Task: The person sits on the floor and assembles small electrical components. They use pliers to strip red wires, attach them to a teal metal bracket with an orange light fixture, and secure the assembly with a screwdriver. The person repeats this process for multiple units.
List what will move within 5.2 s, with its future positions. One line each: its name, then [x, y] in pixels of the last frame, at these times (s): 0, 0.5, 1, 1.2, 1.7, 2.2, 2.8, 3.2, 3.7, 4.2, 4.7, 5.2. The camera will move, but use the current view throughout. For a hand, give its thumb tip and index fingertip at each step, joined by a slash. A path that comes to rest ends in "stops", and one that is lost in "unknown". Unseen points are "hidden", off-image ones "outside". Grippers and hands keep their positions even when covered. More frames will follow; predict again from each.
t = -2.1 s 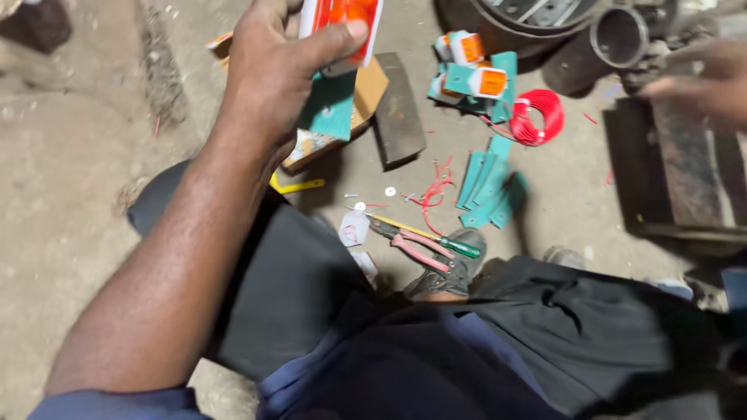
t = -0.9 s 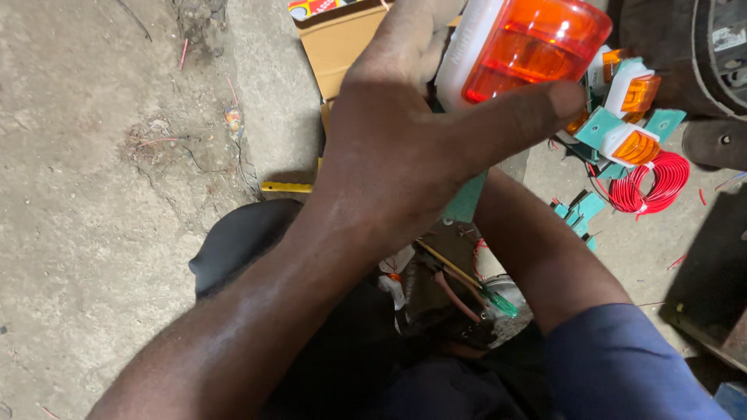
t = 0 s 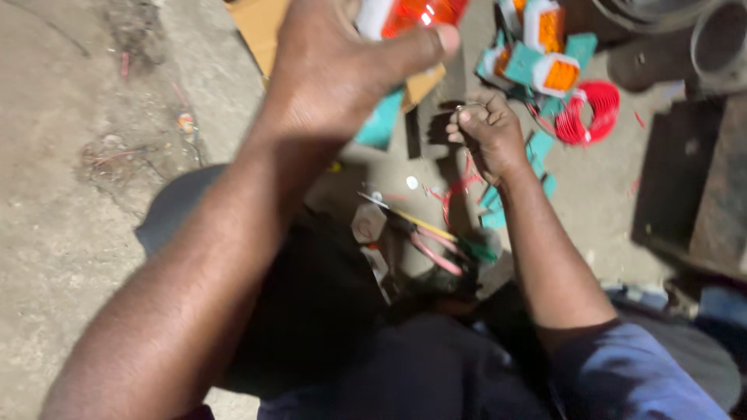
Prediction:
orange light fixture on teal bracket: [409, 29] [461, 199] [436, 211] [439, 212] [436, 200] [429, 196] [431, 199] [432, 195] [424, 192] [412, 195] [407, 193] [408, 187]
small silver screw: [460, 108] hidden hidden hidden [479, 197] [472, 194] [463, 190] [457, 188] hidden hidden hidden [424, 168]
left hand: [445, 42]/[428, 13] [465, 226]/[459, 170] [443, 221]/[440, 205] [449, 216]/[441, 204] [445, 204]/[438, 179] [438, 200]/[433, 176] [440, 203]/[437, 179] [440, 199]/[437, 175] [429, 196]/[429, 173] [424, 197]/[424, 181] [419, 196]/[415, 174] [416, 190]/[413, 173]
right hand: [462, 115]/[462, 101] [436, 246]/[438, 240] [464, 255]/[458, 247] [465, 248]/[467, 243] [479, 198]/[475, 186] [441, 207]/[448, 184] [434, 211]/[447, 187] [463, 190]/[456, 181] [455, 182]/[457, 172] [445, 185]/[443, 177] [431, 177]/[431, 170] [429, 168]/[428, 161]

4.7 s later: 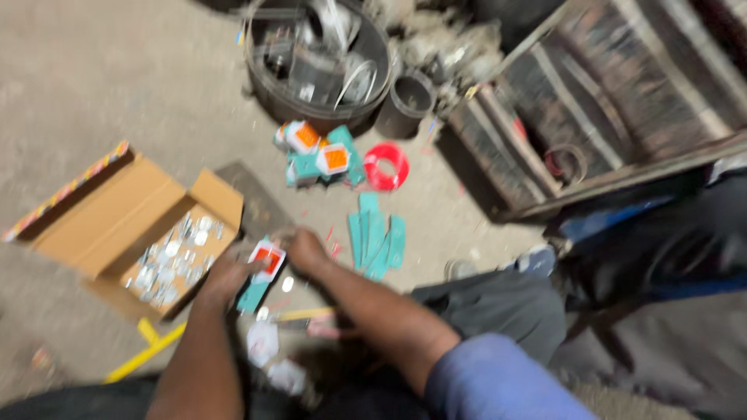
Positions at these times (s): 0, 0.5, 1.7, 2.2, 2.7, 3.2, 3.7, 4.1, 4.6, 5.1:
pink-handled pliers: [320, 327] [320, 327] [320, 327] [320, 327] [309, 325] [328, 240] [308, 232] [306, 235] [311, 231] [306, 242]
yellow screwdriver with green handle: [317, 313] [317, 313] [310, 310] [330, 287] [319, 280] stops
left hand: [272, 260]/[265, 248] [267, 258]/[262, 248] [264, 254]/[262, 249] [268, 261]/[262, 254] [268, 265]/[262, 265] [264, 263]/[257, 267] [269, 256]/[261, 258] stops
right hand: [270, 240]/[269, 236] [269, 237]/[267, 233] [319, 313]/[323, 305] [339, 292]/[334, 287] [330, 342]/[326, 318] [338, 268]/[341, 255] [314, 245]/[308, 253] [312, 255]/[311, 251] [313, 254]/[311, 251] [305, 264]/[310, 265]

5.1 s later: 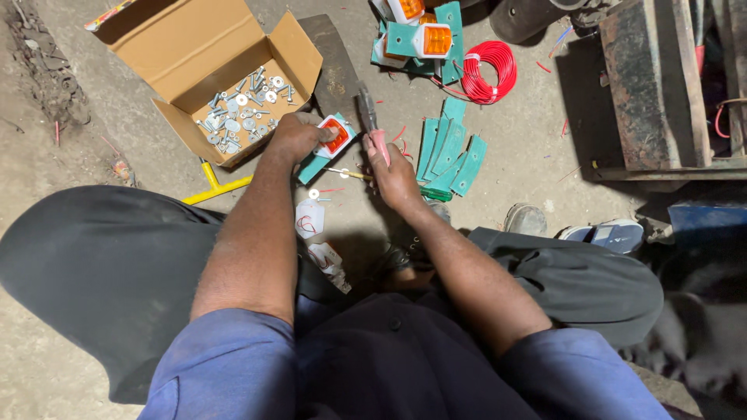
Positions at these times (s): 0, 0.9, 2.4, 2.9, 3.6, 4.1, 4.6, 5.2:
orange light fixture on teal bracket: [331, 139] [325, 135] [328, 138] [327, 139] [327, 139] [326, 140] [326, 140] [316, 152]
pink-handled pliers: [375, 134] [346, 92] [386, 120] [375, 132] [376, 125] [383, 120] [370, 135] outside
right hand: [371, 154]/[376, 158] [340, 118]/[348, 120] [387, 149]/[382, 153] [374, 147]/[378, 145] [381, 144]/[388, 130] [384, 141]/[394, 129] [375, 152]/[383, 142] outside

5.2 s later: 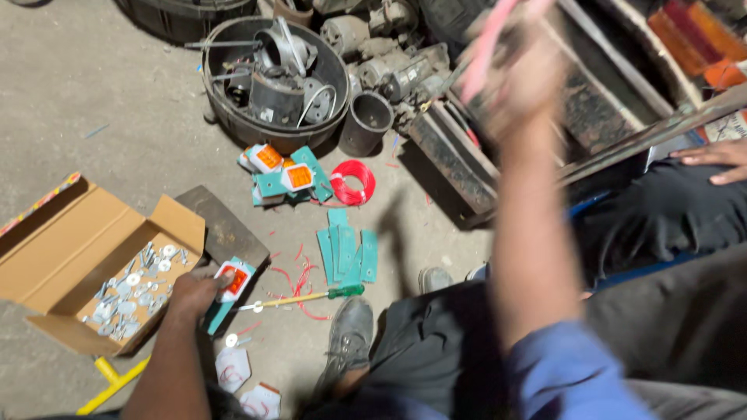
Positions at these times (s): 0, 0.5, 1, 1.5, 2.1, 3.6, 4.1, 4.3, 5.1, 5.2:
orange light fixture on teal bracket: [231, 285] [226, 285] [234, 282] [232, 275] [265, 266] [244, 258] stops
pink-handled pliers: [496, 41] [646, 155] [327, 271] [321, 334] [314, 301] stops
small silver screw: hidden hidden hidden hidden hidden hidden [269, 251] [256, 240] [248, 245] [247, 246]
left hand: [236, 273]/[228, 274] [230, 275]/[219, 279] [249, 273]/[222, 264] [240, 263]/[233, 266] [259, 273]/[247, 258] [244, 264]/[238, 259] [242, 263]/[238, 257] [242, 261]/[238, 258] [241, 262]/[236, 263] [240, 262]/[236, 264]
right hand: [544, 17]/[505, 22] [675, 143]/[658, 165] [344, 283]/[346, 269] [334, 345]/[332, 324] [300, 248]/[292, 251] [295, 286]/[298, 286] [269, 244]/[268, 243] [255, 237]/[252, 234] [259, 245]/[256, 235] [277, 263]/[281, 259]

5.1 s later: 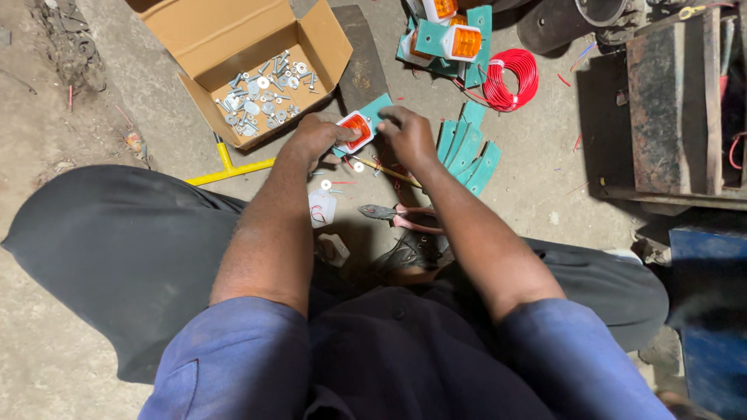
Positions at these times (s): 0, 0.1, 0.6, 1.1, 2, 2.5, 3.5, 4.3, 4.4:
orange light fixture on teal bracket: [358, 129] [358, 130] [354, 131] [356, 130] [358, 135] [361, 116] [553, 153] [509, 134] [538, 139]
pink-handled pliers: [400, 217] [400, 217] [399, 211] [415, 137] [398, 147] [384, 224] [412, 230] stops
yellow screwdriver with green handle: [402, 177] [402, 177] [402, 177] [402, 177] [402, 177] [402, 177] [402, 177] [390, 190] [412, 192]
left hand: [357, 135]/[350, 133] [355, 136]/[350, 134] [353, 135]/[346, 137] [355, 135]/[346, 135] [356, 137]/[347, 137] [359, 121]/[358, 119] [445, 212]/[450, 204] [427, 203]/[428, 199] [448, 203]/[458, 196]
right hand: [379, 126]/[380, 113] [387, 153]/[391, 149] [404, 222]/[413, 208] [414, 149]/[418, 144] [396, 150]/[399, 158] [384, 209]/[392, 211] [550, 159]/[556, 131] [507, 132]/[517, 109] [540, 128]/[537, 108]

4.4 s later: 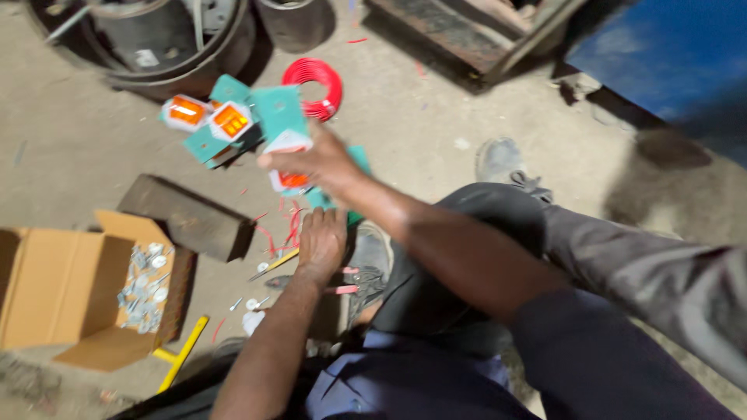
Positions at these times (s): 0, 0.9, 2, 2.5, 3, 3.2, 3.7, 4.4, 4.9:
orange light fixture on teal bracket: [289, 157] [313, 158] [320, 144] [319, 146] [316, 154] [316, 155] [318, 153] [309, 167] [309, 163]
yellow screwdriver with green handle: [292, 254] [250, 279] [282, 291] [279, 285] [268, 287] [259, 291] [265, 286] [248, 298] [245, 297]
left hand: [336, 228]/[339, 216] [210, 380]/[189, 388] [271, 377]/[260, 348] [256, 376]/[261, 344] [235, 372]/[229, 348] [246, 376]/[232, 353] [224, 368]/[216, 350] [225, 379]/[206, 372] [231, 379]/[207, 374]
right hand: [264, 161]/[271, 133] [293, 176]/[307, 132] [297, 163]/[316, 129] [298, 166]/[315, 129] [296, 174]/[313, 131] [299, 176]/[312, 127] [298, 173]/[312, 130] [293, 185]/[305, 131] [292, 182]/[305, 134]

